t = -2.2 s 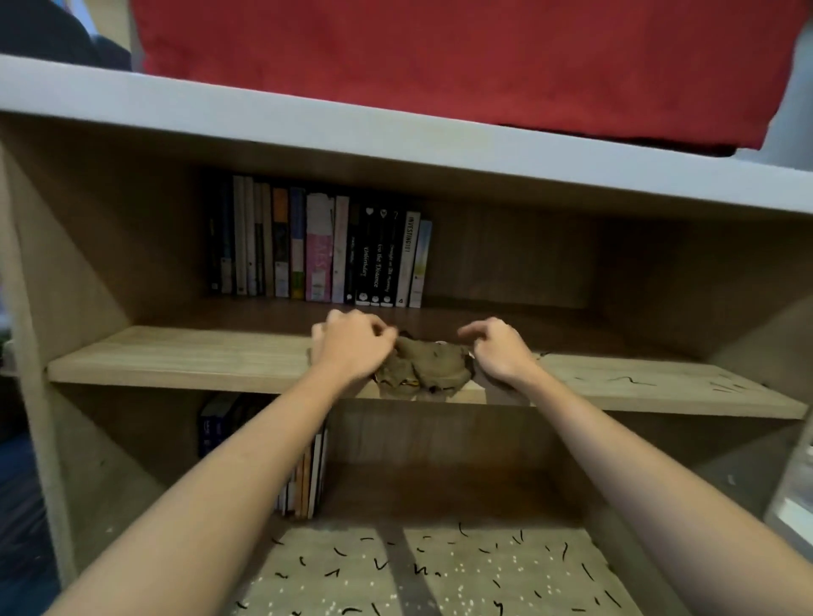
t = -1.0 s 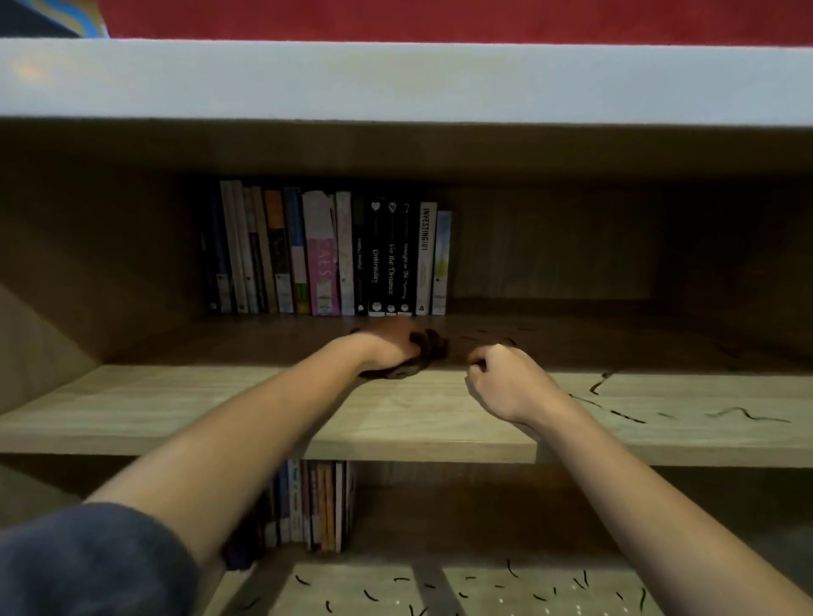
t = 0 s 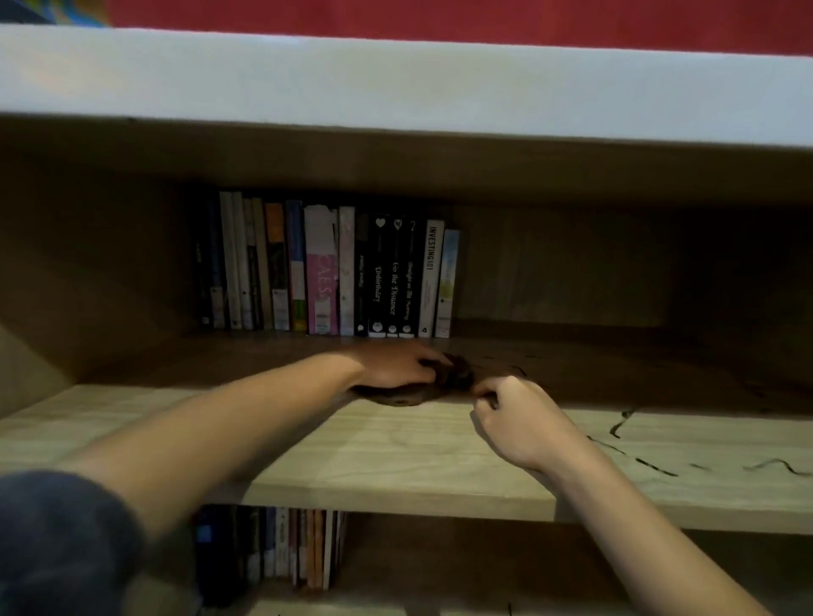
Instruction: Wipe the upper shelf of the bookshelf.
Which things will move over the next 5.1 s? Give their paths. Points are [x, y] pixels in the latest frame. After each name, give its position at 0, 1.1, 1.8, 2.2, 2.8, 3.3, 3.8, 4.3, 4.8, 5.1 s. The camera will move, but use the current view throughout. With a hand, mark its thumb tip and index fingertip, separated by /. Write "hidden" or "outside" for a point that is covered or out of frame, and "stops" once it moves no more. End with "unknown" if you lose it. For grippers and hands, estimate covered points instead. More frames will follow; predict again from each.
olive-brown cleaning cloth: [426, 380] [387, 443] [336, 490] [437, 538] [350, 478] [411, 489] [392, 447] [403, 450] [483, 475] [502, 515]
left hand: [432, 368]/[451, 363] [400, 422]/[433, 412] [346, 449]/[392, 430] [452, 483]/[509, 487] [375, 437]/[424, 434] [412, 449]/[465, 448] [400, 416]/[437, 412] [409, 421]/[447, 415] [398, 400]/[425, 380] [421, 430]/[435, 413]
right hand: [474, 395]/[464, 393] [478, 475]/[488, 425] [537, 512]/[540, 454] [570, 521]/[574, 470] [580, 518]/[573, 466] [579, 518]/[575, 463] [583, 519]/[575, 466] [572, 517]/[581, 466] [576, 415]/[557, 386] [484, 464]/[483, 412]

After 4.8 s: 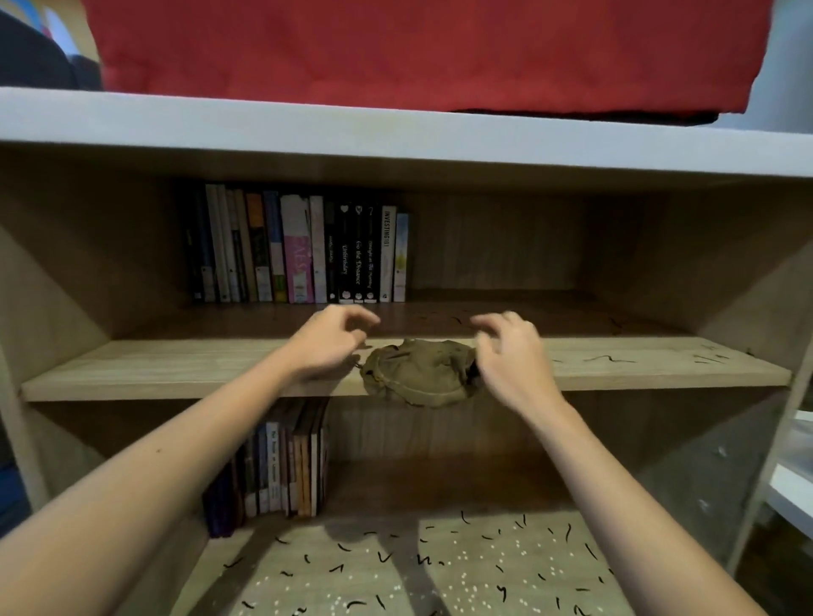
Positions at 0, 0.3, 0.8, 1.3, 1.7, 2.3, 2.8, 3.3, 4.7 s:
olive-brown cleaning cloth: [422, 371] [434, 393] [524, 385] [530, 379] [520, 368] [540, 367] [523, 363] [506, 399] [475, 384]
left hand: [364, 329]/[383, 317] [381, 349]/[391, 341] [383, 348]/[392, 343] [438, 340]/[433, 335] [440, 342]/[436, 342] [439, 344]/[436, 342] [426, 328]/[432, 323] [390, 336]/[396, 331] [404, 337]/[400, 324]
right hand: [475, 326]/[467, 313] [420, 361]/[421, 334] [505, 353]/[481, 357] [501, 348]/[490, 327] [493, 342]/[477, 342] [512, 339]/[492, 344] [498, 333]/[482, 338] [468, 361]/[444, 357] [423, 357]/[426, 346]

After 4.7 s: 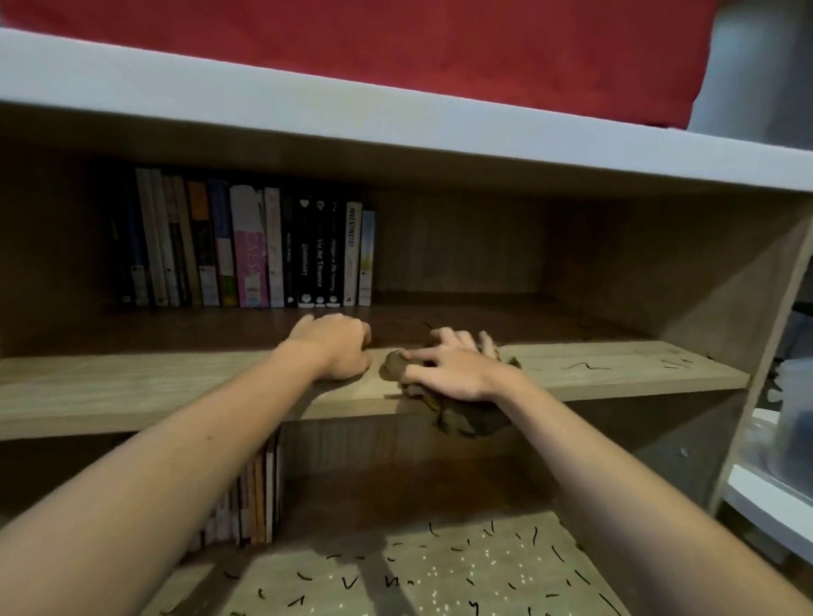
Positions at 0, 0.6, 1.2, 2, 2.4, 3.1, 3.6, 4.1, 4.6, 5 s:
olive-brown cleaning cloth: [453, 398] [457, 337] [457, 341] [419, 332] [408, 330] [430, 331] [421, 332] [482, 342] [467, 322] [464, 322]
left hand: [375, 348]/[370, 332] [409, 345]/[370, 337] [410, 348]/[366, 343] [407, 348]/[368, 336] [398, 345]/[362, 334] [397, 343]/[363, 332] [396, 342]/[359, 328] [422, 318]/[407, 313] [424, 325]/[405, 319] [424, 327]/[405, 320]
right hand: [398, 369]/[399, 356] [446, 319]/[437, 319] [441, 323]/[418, 323] [403, 315]/[382, 315] [397, 314]/[371, 314] [414, 319]/[391, 314] [411, 322]/[389, 317] [464, 327]/[443, 326] [449, 312]/[435, 314] [455, 311]/[433, 316]

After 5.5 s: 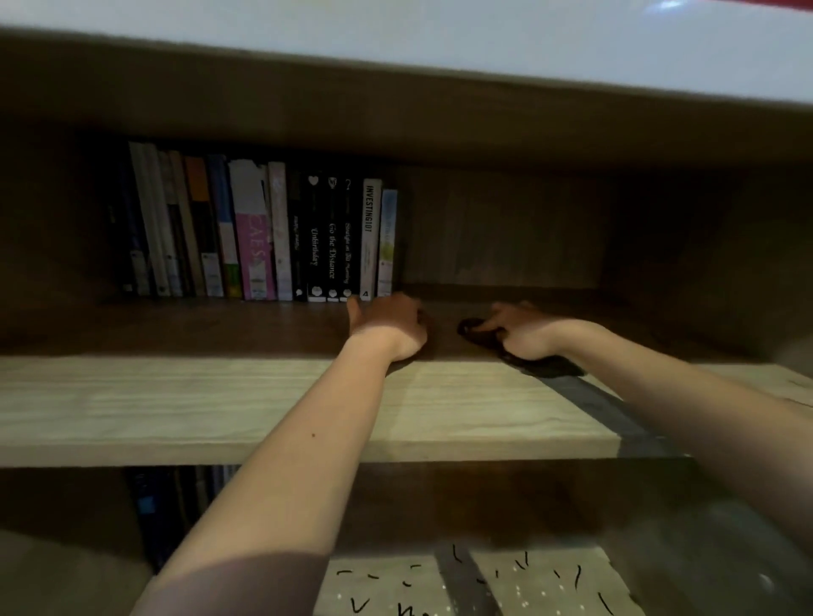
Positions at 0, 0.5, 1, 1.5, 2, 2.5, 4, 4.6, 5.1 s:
olive-brown cleaning cloth: [516, 353] [519, 454] [507, 446] [552, 412] [519, 416] [497, 444] [594, 401] [633, 401] [569, 376]
left hand: [424, 316]/[420, 313] [399, 342]/[410, 321] [348, 355]/[371, 352] [387, 412]/[388, 372] [389, 432]/[388, 372] [396, 423]/[392, 369] [513, 366]/[491, 349] [487, 359]/[489, 351] [490, 360]/[488, 351]
right hand: [493, 329]/[466, 322] [498, 424]/[436, 426] [472, 400]/[421, 393] [515, 368]/[478, 360] [461, 364]/[438, 360] [440, 391]/[410, 380] [561, 367]/[520, 366] [594, 359]/[561, 362] [544, 350]/[518, 349]

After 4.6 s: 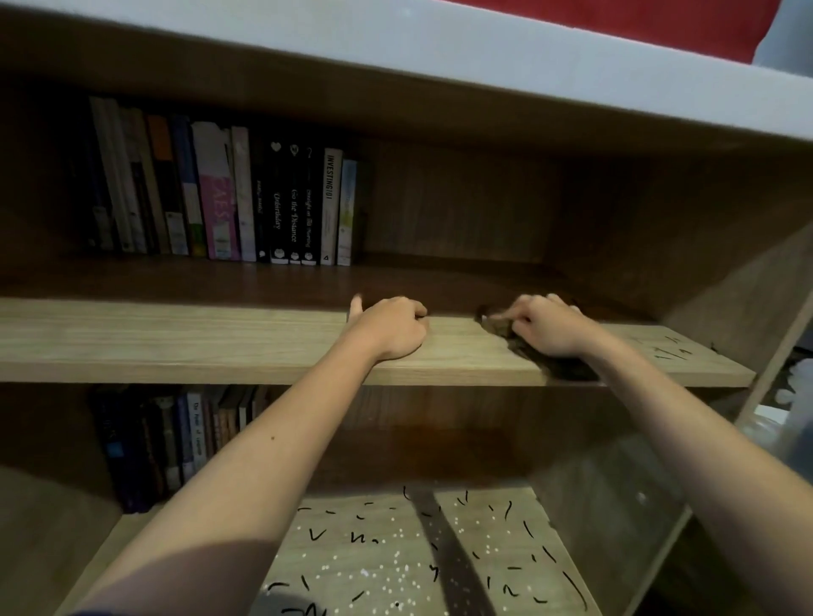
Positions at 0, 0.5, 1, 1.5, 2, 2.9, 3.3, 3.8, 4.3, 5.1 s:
olive-brown cleaning cloth: [540, 349] [494, 330] [541, 380] [611, 383] [591, 390] [536, 315] [507, 349] [585, 375] [559, 362] [589, 377]
left hand: [423, 312]/[428, 307] [425, 313]/[427, 308] [421, 303]/[441, 299] [488, 331]/[491, 327] [488, 330]/[491, 327] [421, 304]/[418, 301] [409, 289]/[418, 290] [453, 308]/[469, 310] [469, 327]/[469, 325] [471, 328]/[469, 327]
right hand: [511, 314]/[488, 318] [474, 307]/[454, 308] [508, 338]/[477, 329] [576, 341]/[555, 338] [561, 339]/[530, 337] [513, 301]/[503, 304] [489, 330]/[450, 328] [546, 337]/[513, 333] [518, 325]/[496, 322] [555, 335]/[531, 334]

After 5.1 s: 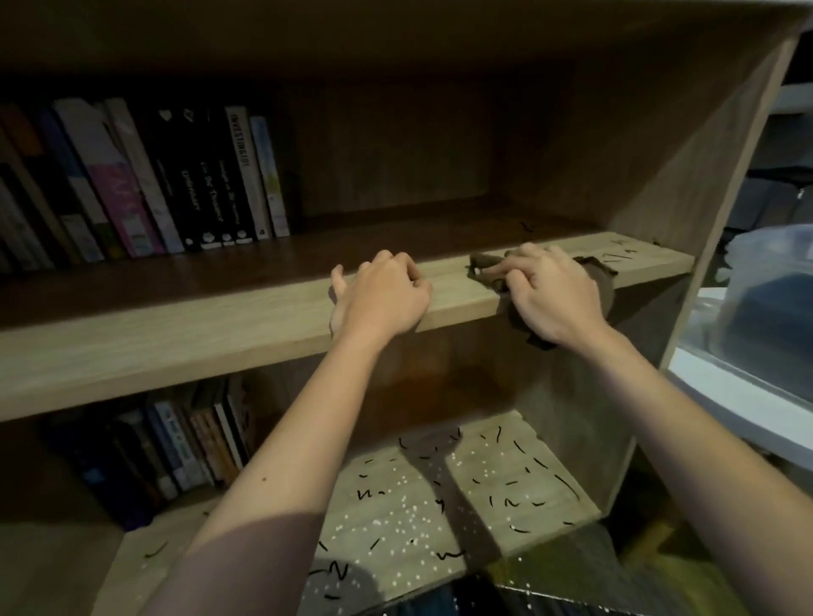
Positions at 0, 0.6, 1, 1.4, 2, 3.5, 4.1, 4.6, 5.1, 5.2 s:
olive-brown cleaning cloth: [544, 295] [556, 284] [595, 287] [635, 285] [574, 289] [484, 275] [497, 267] [487, 263] [491, 267] [517, 269]
left hand: [422, 272]/[421, 272] [419, 271]/[420, 272] [515, 240]/[509, 239] [519, 246]/[513, 252] [509, 228]/[514, 228] [502, 246]/[512, 242] [512, 241]/[532, 239] [499, 240]/[520, 238] [500, 240]/[514, 238] [529, 244]/[548, 243]
right hand: [504, 260]/[482, 265] [520, 252]/[491, 261] [568, 249]/[538, 257] [609, 255]/[576, 254] [628, 214]/[589, 211] [609, 259]/[609, 201] [603, 259]/[610, 198] [610, 259]/[608, 200] [615, 258]/[634, 196] [636, 279]/[657, 219]

